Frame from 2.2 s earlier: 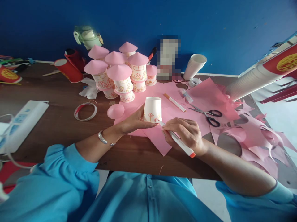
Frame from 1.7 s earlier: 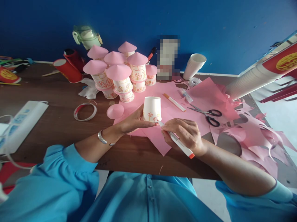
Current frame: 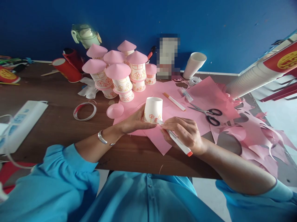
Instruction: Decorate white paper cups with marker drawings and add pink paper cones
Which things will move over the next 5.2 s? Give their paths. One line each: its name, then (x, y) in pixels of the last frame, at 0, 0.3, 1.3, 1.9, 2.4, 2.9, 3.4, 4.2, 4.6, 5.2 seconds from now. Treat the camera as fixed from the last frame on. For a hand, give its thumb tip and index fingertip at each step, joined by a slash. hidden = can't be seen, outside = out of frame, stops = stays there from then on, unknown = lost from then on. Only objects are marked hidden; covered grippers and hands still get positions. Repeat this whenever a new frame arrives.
left hand: (160, 126)/(160, 110) (160, 126)/(160, 110) (157, 123)/(159, 108) (156, 123)/(159, 107) (156, 124)/(159, 104) (153, 124)/(159, 106) (154, 124)/(161, 107) (153, 125)/(161, 111) (154, 125)/(161, 109) (153, 124)/(159, 112)

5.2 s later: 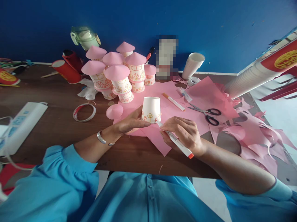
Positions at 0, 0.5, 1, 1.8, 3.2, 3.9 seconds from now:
left hand: (152, 125)/(158, 112) (152, 125)/(158, 109) (152, 125)/(158, 109) (154, 126)/(159, 111) (156, 130)/(156, 118) (155, 127)/(157, 106)
right hand: (162, 129)/(161, 131) (164, 127)/(162, 130) (163, 129)/(161, 132) (161, 130)/(160, 133) (161, 130)/(160, 125) (162, 132)/(162, 129)

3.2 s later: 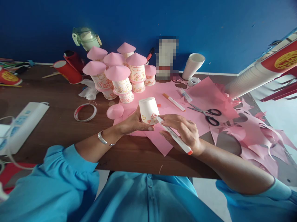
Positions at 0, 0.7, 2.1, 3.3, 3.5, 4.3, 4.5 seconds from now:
left hand: (156, 130)/(156, 118) (155, 127)/(158, 106) (156, 128)/(159, 105) (155, 128)/(158, 107) stops
right hand: (161, 130)/(160, 125) (162, 132)/(163, 129) (162, 132)/(161, 132) stops

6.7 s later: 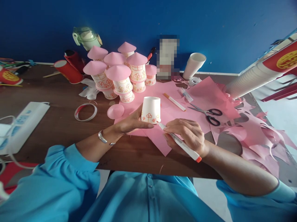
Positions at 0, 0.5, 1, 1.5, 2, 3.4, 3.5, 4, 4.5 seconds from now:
left hand: (156, 127)/(159, 104) (155, 124)/(160, 108) (156, 125)/(159, 106) (155, 125)/(159, 112) stops
right hand: (165, 131)/(164, 134) (163, 129)/(162, 127) (163, 131)/(164, 129) (164, 131)/(164, 133) stops

